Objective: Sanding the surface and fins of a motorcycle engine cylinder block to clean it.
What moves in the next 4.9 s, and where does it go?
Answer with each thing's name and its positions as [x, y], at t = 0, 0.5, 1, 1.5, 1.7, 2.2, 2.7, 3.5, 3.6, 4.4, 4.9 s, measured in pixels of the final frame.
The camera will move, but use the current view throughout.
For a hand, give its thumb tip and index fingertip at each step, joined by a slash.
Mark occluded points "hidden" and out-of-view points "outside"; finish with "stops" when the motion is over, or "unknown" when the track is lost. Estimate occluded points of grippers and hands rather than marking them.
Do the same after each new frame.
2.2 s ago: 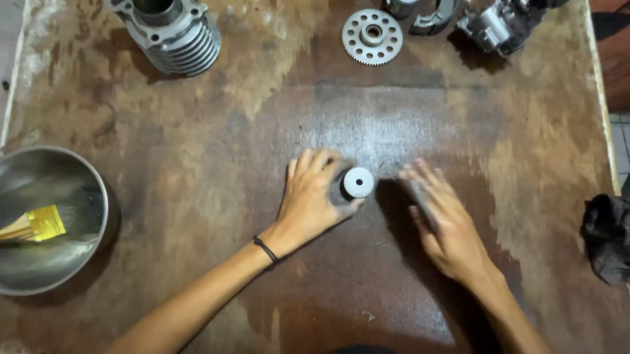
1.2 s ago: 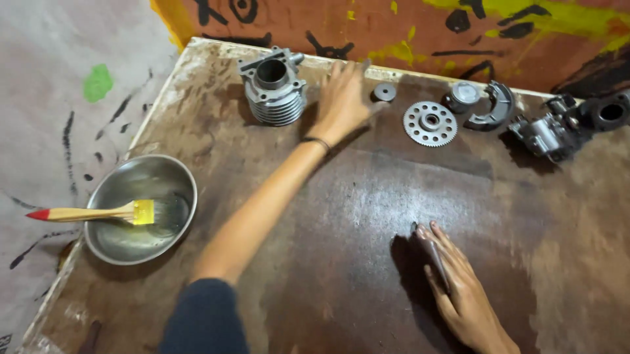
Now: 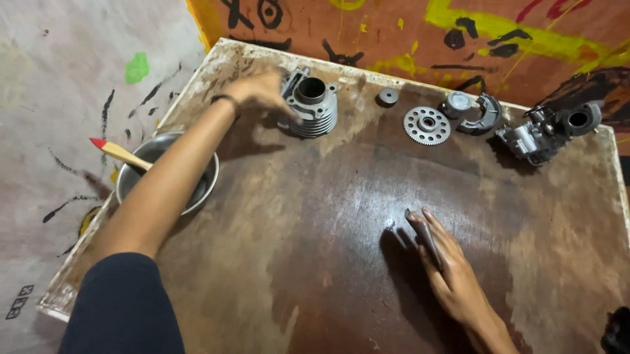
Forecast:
finned engine cylinder block: [311, 103] [306, 123] [324, 156] [399, 237] [408, 230] [412, 241] [418, 241] [418, 240] [419, 243] [419, 237] [417, 234]
folded gray sandpaper: [425, 239] [431, 250] [448, 248] [424, 255] [425, 263] [429, 243] [432, 283] [433, 277] [439, 253] [440, 247] [428, 276]
left hand: [292, 120]/[276, 70] [293, 141]/[313, 97] [295, 179]/[337, 135] [366, 273]/[402, 223] [381, 275]/[410, 208] [391, 284]/[414, 220] [401, 286]/[413, 215] [404, 290]/[412, 215] [402, 291]/[412, 213] [404, 284]/[413, 215] [407, 281]/[410, 212]
right hand: [421, 250]/[414, 217] [426, 259]/[420, 228] [444, 258]/[440, 227] [412, 261]/[422, 229] [409, 271]/[430, 236] [394, 271]/[432, 218] [389, 309]/[446, 250] [389, 297]/[449, 244] [395, 278]/[447, 227] [401, 266]/[447, 222] [390, 290]/[443, 242]

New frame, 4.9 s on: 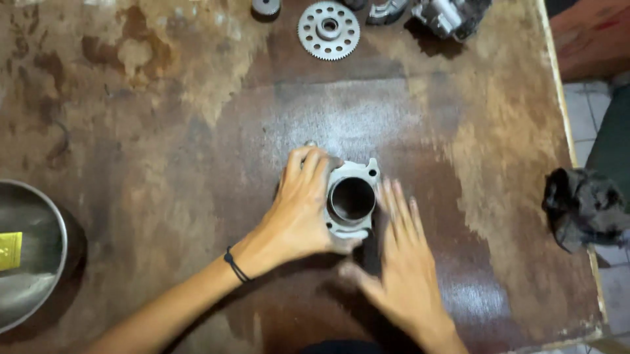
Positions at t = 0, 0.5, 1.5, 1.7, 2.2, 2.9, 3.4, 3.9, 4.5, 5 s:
folded gray sandpaper: [376, 236] [378, 229] [382, 216] [384, 201] [381, 182] [381, 189] [385, 190] [386, 231] [384, 186] [386, 192]
right hand: [338, 266]/[385, 189] [333, 260]/[391, 183] [342, 257]/[386, 172] [341, 246]/[387, 163] [338, 231]/[386, 148] [341, 232]/[383, 154] [341, 239]/[386, 154] [345, 276]/[389, 186] [339, 236]/[385, 148] [345, 233]/[387, 157]

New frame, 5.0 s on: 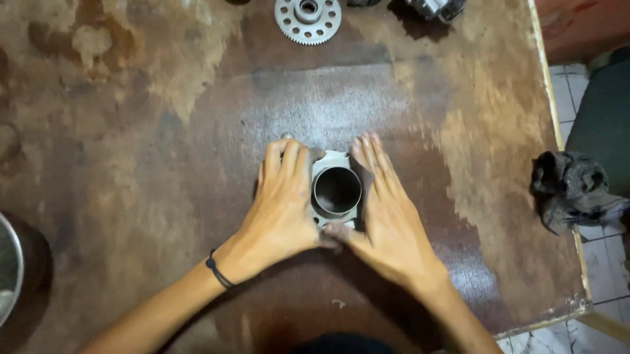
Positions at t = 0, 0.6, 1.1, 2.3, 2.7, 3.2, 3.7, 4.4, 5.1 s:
finned engine cylinder block: [335, 192] [337, 191] [336, 193] [337, 194] [337, 196] [335, 195] [336, 193] [330, 191] [326, 202]
folded gray sandpaper: [362, 182] [365, 205] [368, 194] [365, 202] [366, 223] [365, 229] [360, 210] [354, 227] [348, 231]
left hand: [338, 239]/[317, 153] [343, 234]/[317, 154] [340, 239]/[321, 156] [346, 234]/[316, 159] [345, 238]/[313, 164] [343, 238]/[317, 160] [344, 235]/[316, 160] [343, 235]/[306, 158] [334, 243]/[290, 176]
right hand: [323, 228]/[362, 145] [323, 238]/[372, 161] [340, 210]/[359, 147] [328, 239]/[367, 159] [330, 264]/[370, 173] [330, 266]/[369, 176] [317, 247]/[371, 163] [315, 261]/[368, 183] [309, 269]/[365, 194]

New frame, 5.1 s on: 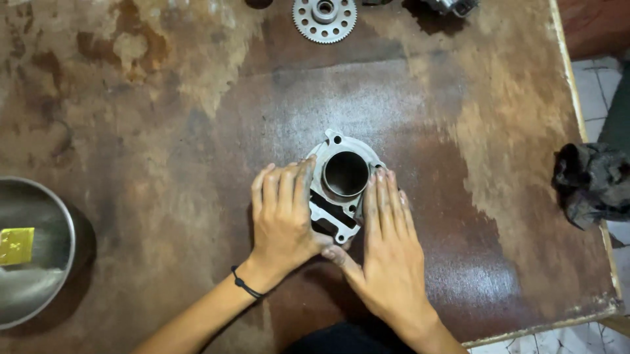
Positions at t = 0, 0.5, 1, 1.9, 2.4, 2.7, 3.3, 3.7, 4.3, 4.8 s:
finned engine cylinder block: [342, 185] [343, 181] [341, 181] [343, 194] [342, 194] [344, 197] [348, 201] stops
folded gray sandpaper: [362, 212] [369, 193] [439, 191] [388, 187] [390, 194] [391, 206] [383, 255] [391, 232] [355, 258] [387, 244]
left hand: [349, 226]/[308, 159] [341, 217]/[310, 159] [361, 237]/[303, 160] [322, 230]/[306, 156] [338, 148]/[355, 144] [334, 141]/[361, 146] [337, 144]/[359, 153] [319, 149]/[338, 144] [326, 155]/[352, 149] [325, 150]/[354, 148]
right hand: [324, 246]/[379, 177] [333, 213]/[380, 149] [448, 193]/[448, 183] [373, 197]/[376, 183] [370, 217]/[373, 191] [386, 219]/[386, 192] [373, 265]/[378, 231] [379, 254]/[384, 218] [345, 285]/[347, 258] [390, 264]/[384, 227]

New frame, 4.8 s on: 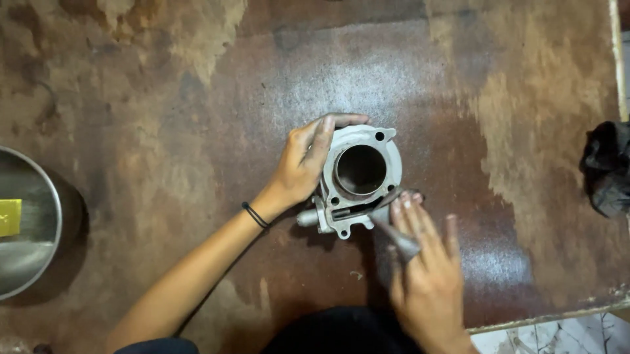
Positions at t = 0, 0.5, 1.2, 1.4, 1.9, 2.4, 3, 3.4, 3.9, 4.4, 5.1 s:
folded gray sandpaper: [394, 226] [351, 238] [358, 247] [339, 247] [349, 253] [352, 253] [354, 257] [363, 255] [351, 252] [340, 249] [332, 248]
right hand: [395, 247]/[392, 208] [360, 254]/[351, 212] [377, 254]/[346, 219] [356, 247]/[334, 213] [368, 261]/[337, 217] [369, 261]/[341, 218] [374, 259]/[335, 221] [385, 258]/[338, 217] [372, 256]/[329, 212] [357, 255]/[318, 208] [353, 252]/[317, 206]

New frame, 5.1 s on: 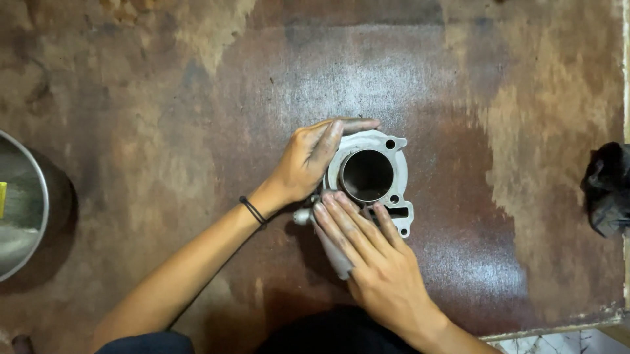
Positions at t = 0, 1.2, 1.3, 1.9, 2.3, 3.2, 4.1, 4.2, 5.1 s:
finned engine cylinder block: [366, 184] [364, 184] [365, 184] [365, 185] [362, 186] [358, 182] stops
folded gray sandpaper: [334, 251] [350, 256] [346, 257] [352, 259] [357, 260] [328, 245] [387, 235] [390, 226] [401, 204]
right hand: [354, 255]/[321, 208] [371, 265]/[335, 220] [366, 263]/[333, 216] [367, 264]/[331, 218] [374, 273]/[339, 226] [342, 256]/[315, 205] [394, 261]/[383, 199] [401, 252]/[389, 186] [387, 214]/[398, 163]

